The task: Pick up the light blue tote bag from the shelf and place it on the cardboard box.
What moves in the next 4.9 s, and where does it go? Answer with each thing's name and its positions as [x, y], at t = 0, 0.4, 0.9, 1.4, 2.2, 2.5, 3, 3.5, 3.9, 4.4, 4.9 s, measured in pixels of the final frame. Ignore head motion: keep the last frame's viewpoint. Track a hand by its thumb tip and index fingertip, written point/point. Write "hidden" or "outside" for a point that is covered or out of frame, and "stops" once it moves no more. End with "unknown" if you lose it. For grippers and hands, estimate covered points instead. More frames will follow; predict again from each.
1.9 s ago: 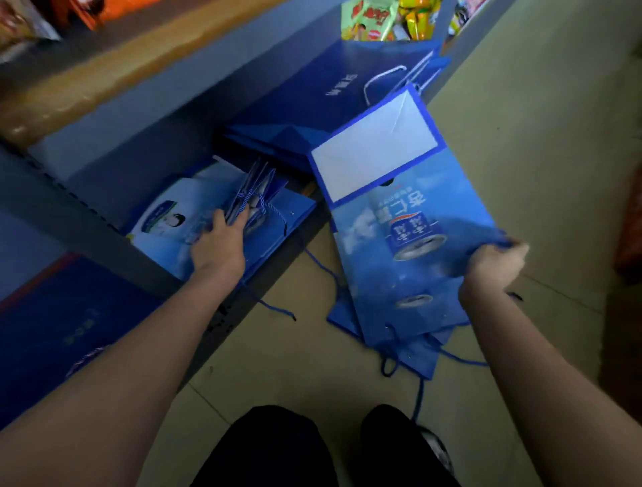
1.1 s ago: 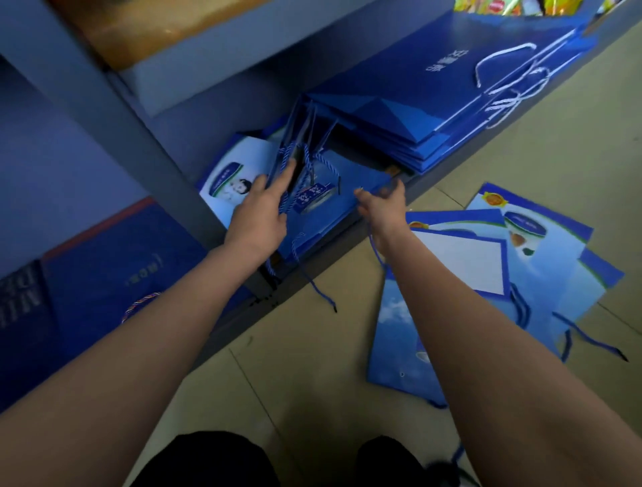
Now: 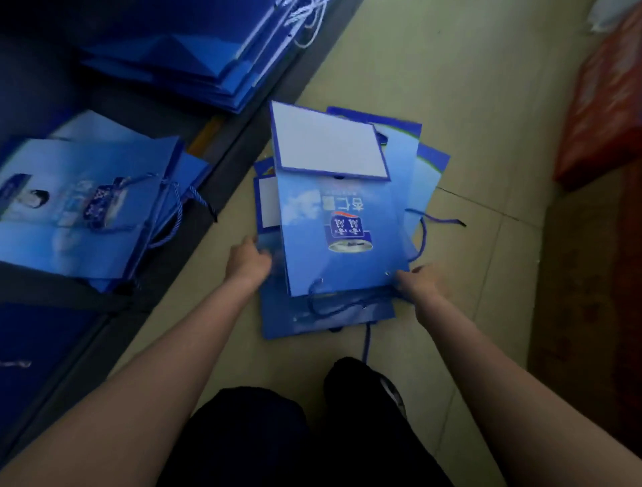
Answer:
light blue tote bag with white base: [339, 206] [339, 221] [346, 201] [333, 208] outside outside hidden hidden hidden hidden hidden
light blue tote bag with white base: [281, 271] [277, 271] [342, 278] [326, 286] [588, 138] hidden hidden hidden hidden hidden hidden
stack of light blue tote bags: [406, 171] [406, 171] [390, 128] [375, 132] outside hidden hidden hidden hidden hidden hidden
left hand: [261, 248]/[252, 237] [296, 234]/[272, 248] [321, 226]/[284, 204] [316, 235]/[275, 213] [489, 96]/[429, 95] outside unknown
right hand: [386, 271]/[403, 278] [356, 245]/[399, 225] [373, 214]/[397, 193] [358, 230]/[381, 195] outside outside unknown

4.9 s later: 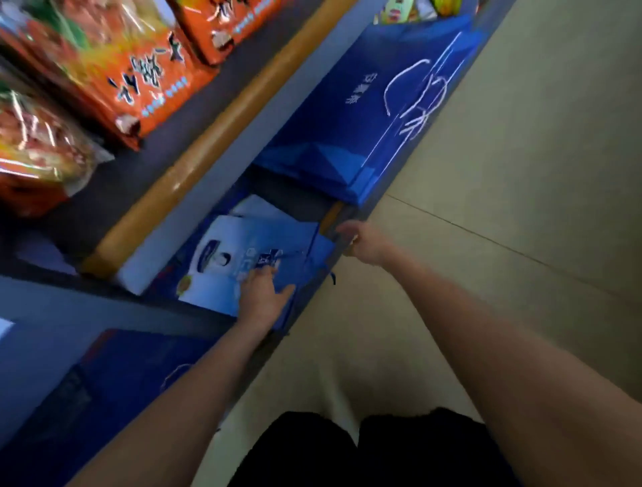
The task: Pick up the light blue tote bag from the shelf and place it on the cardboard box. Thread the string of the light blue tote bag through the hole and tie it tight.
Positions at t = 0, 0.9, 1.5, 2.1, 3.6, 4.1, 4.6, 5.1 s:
bunch of light blue bags with portrait print: [251, 263] [242, 257] [249, 264] [285, 216] stops
left hand: [293, 285]/[275, 277] [277, 270]/[275, 237] [299, 239]/[306, 226] [469, 68]/[490, 73] unknown
right hand: [348, 249]/[340, 230] [307, 220]/[303, 210] [368, 219]/[364, 195] outside unknown

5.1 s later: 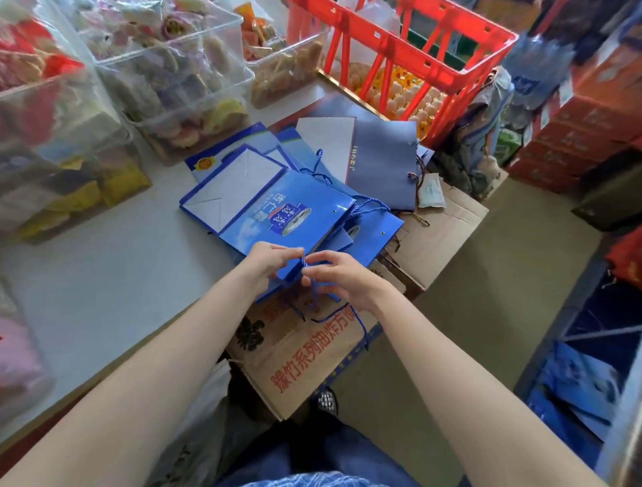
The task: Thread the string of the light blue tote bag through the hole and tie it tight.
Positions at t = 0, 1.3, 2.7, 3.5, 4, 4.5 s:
light blue tote bag with white base: [266, 209] [265, 217] [375, 301] [379, 319] [365, 288] [359, 274]
left hand: [305, 250]/[299, 255] [331, 229]/[339, 198] [378, 255]/[387, 232] [352, 242]/[355, 241] [330, 234]/[335, 226] [364, 210]/[368, 203]
right hand: [304, 274]/[302, 266] [373, 224]/[369, 223] [417, 259]/[414, 239] [453, 221]/[447, 218] [470, 201]/[454, 199] [405, 230]/[400, 204]

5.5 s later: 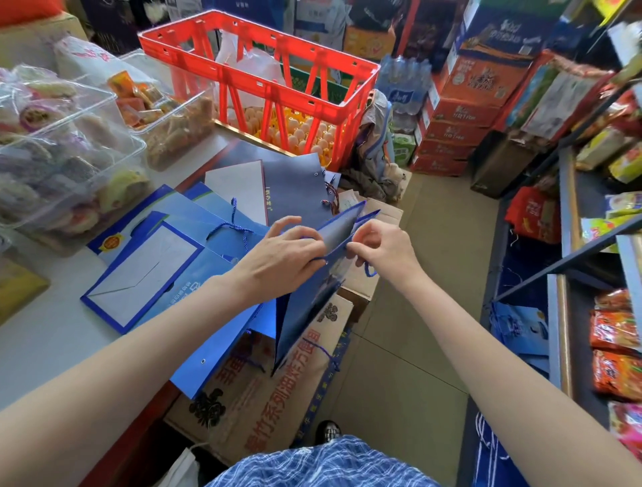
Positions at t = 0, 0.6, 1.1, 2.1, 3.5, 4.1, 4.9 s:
light blue tote bag with white base: [313, 291] [346, 310] [342, 309] [332, 320] [320, 329] [325, 328] [387, 281]
left hand: [323, 257]/[314, 263] [318, 239]/[313, 249] [322, 237]/[319, 246] [331, 286]/[322, 281] [319, 303]/[314, 299] [326, 293]/[323, 291] [405, 300]/[380, 287]
right hand: [346, 246]/[354, 243] [336, 250]/[337, 247] [335, 247]/[336, 243] [334, 287]/[343, 282] [344, 249]/[326, 248] [385, 267]/[375, 268] [407, 271]/[415, 272]

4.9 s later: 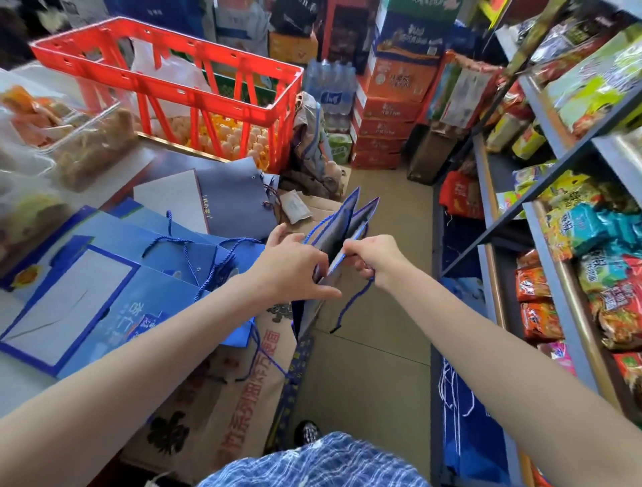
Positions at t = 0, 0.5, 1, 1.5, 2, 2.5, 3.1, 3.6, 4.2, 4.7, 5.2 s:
light blue tote bag with white base: [326, 266] [272, 298] [287, 290] [292, 310] [287, 324] [274, 329] [274, 326] [283, 328] [276, 326] [298, 339] [361, 342]
left hand: [342, 280]/[321, 273] [244, 243]/[241, 242] [254, 239]/[252, 241] [261, 240]/[259, 243] [265, 251]/[263, 254] [271, 291]/[265, 281] [272, 285]/[271, 275] [274, 288]/[270, 280] [264, 283]/[266, 277] [294, 287]/[300, 286] [335, 281]/[327, 282]
right hand: [343, 254]/[349, 253] [338, 148]/[332, 146] [300, 247]/[295, 245] [281, 252]/[280, 243] [275, 268]/[286, 255] [279, 277]/[271, 275] [273, 275]/[273, 276] [272, 281]/[272, 282] [291, 251]/[289, 254] [321, 282]/[318, 284] [358, 279]/[357, 278]

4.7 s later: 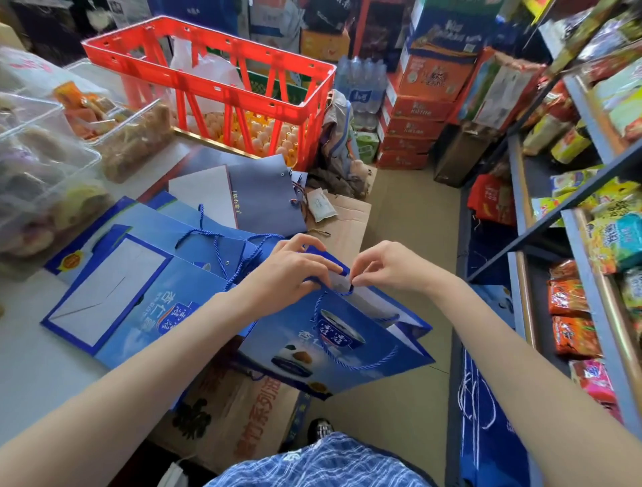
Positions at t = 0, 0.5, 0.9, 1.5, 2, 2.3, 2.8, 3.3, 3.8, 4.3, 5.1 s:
light blue tote bag with white base: [326, 339] [391, 347] [297, 330] [265, 352] [288, 347] [269, 352] [247, 339] [242, 341] [248, 337] [248, 338] [255, 329]
left hand: [324, 286]/[330, 286] [368, 284]/[357, 284] [304, 273]/[317, 276] [297, 279]/[294, 286] [276, 276]/[273, 279] [272, 277]/[266, 269] [256, 272]/[249, 258] [257, 269]/[250, 264] [260, 270]/[253, 260] [262, 267]/[254, 262] [274, 259]/[267, 255]
right hand: [351, 283]/[349, 285] [389, 282]/[389, 282] [327, 284]/[329, 283] [286, 298]/[285, 307] [292, 273]/[297, 276] [275, 264]/[279, 264] [263, 264]/[258, 259] [269, 266]/[264, 265] [269, 265]/[262, 265] [269, 264]/[263, 263] [280, 257]/[271, 254]

